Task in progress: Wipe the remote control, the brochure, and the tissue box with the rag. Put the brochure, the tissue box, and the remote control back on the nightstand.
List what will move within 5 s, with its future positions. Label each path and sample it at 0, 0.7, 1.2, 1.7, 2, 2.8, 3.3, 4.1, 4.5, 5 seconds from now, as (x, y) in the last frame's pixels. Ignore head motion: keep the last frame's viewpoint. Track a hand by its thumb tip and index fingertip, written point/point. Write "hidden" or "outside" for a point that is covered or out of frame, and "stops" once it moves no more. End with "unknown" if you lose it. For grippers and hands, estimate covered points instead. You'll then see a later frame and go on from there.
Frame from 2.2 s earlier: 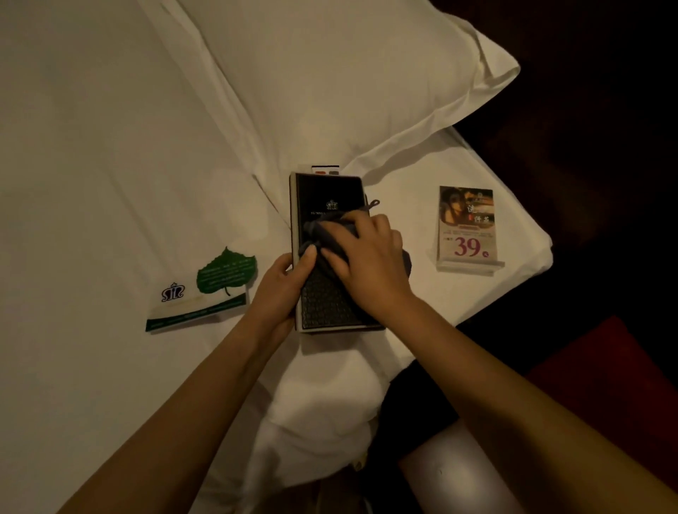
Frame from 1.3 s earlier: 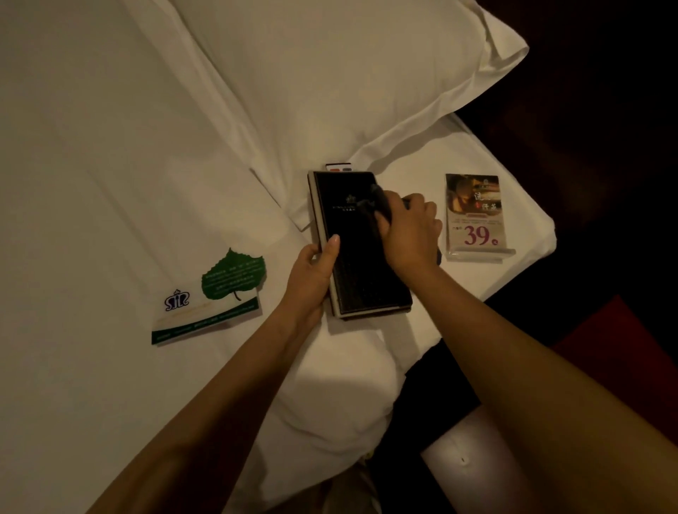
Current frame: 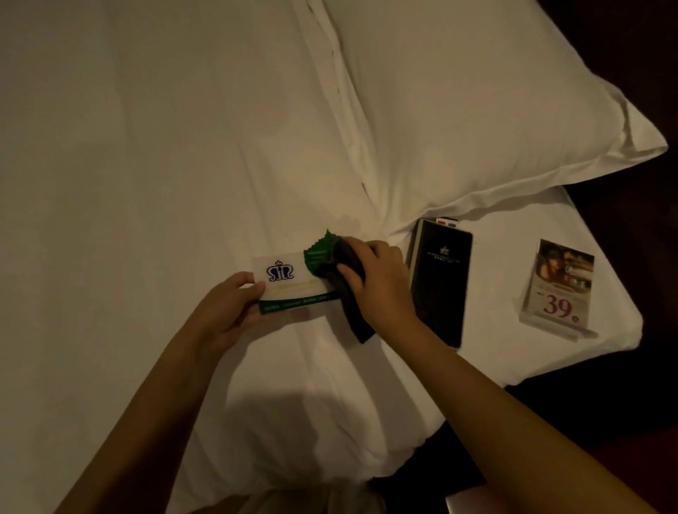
dark gray rag: (350, 278) (506, 275) (588, 350) outside outside outside outside stops
white card with green leaf: (301, 280) (445, 289) (564, 354) outside outside outside outside stops
acrylic brochure stand marked 39: (560, 287) (560, 287) (560, 287) (560, 287) (560, 287) (560, 287) (560, 287) (564, 288) (578, 295) outside
left hand: (265, 287)/(270, 285) (406, 288)/(426, 280) (517, 342)/(536, 338) (671, 451)/outside outside outside (654, 395)/(662, 395) (540, 287)/(558, 295) (575, 305)/(576, 303) outside
right hand: (342, 262)/(345, 235) (492, 270)/(498, 244) (559, 357)/(573, 323) outside outside outside outside (610, 312)/(590, 316) (611, 322)/(585, 324) outside

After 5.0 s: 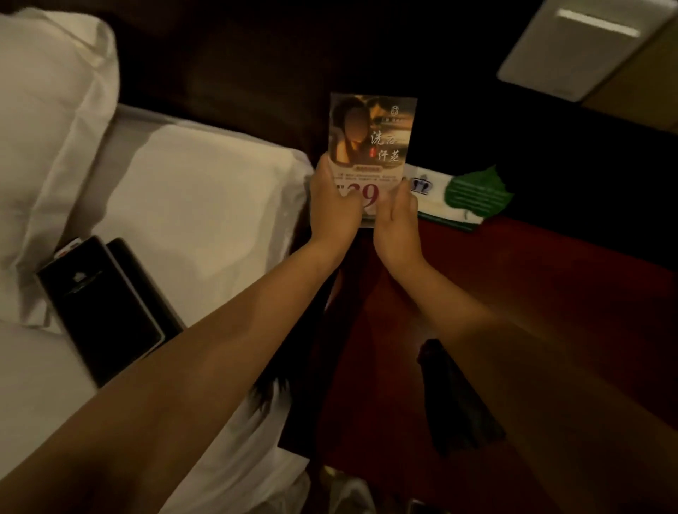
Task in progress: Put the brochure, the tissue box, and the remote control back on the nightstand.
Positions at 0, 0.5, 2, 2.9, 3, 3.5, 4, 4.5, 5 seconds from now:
black leather tissue box with remote control: (104, 309) (104, 309) (104, 309) (113, 310) (120, 310) (126, 306) (197, 289) (358, 285) (380, 276)
acrylic brochure stand marked 39: (370, 157) (513, 202) (579, 223) stops
left hand: (354, 195)/(352, 162) (505, 234)/(502, 206) (396, 254)/(401, 237) (54, 323)/(33, 316) (65, 325)/(48, 324) (87, 308)/(75, 310) (173, 293)/(152, 277) (356, 293)/(329, 259) (387, 286)/(363, 251)
right hand: (386, 191)/(398, 179) (534, 239)/(561, 219) (449, 281)/(456, 263) (138, 311)/(165, 296) (127, 308)/(160, 295) (105, 301)/(143, 294) (204, 301)/(218, 288) (380, 317)/(392, 296) (403, 305)/(423, 289)

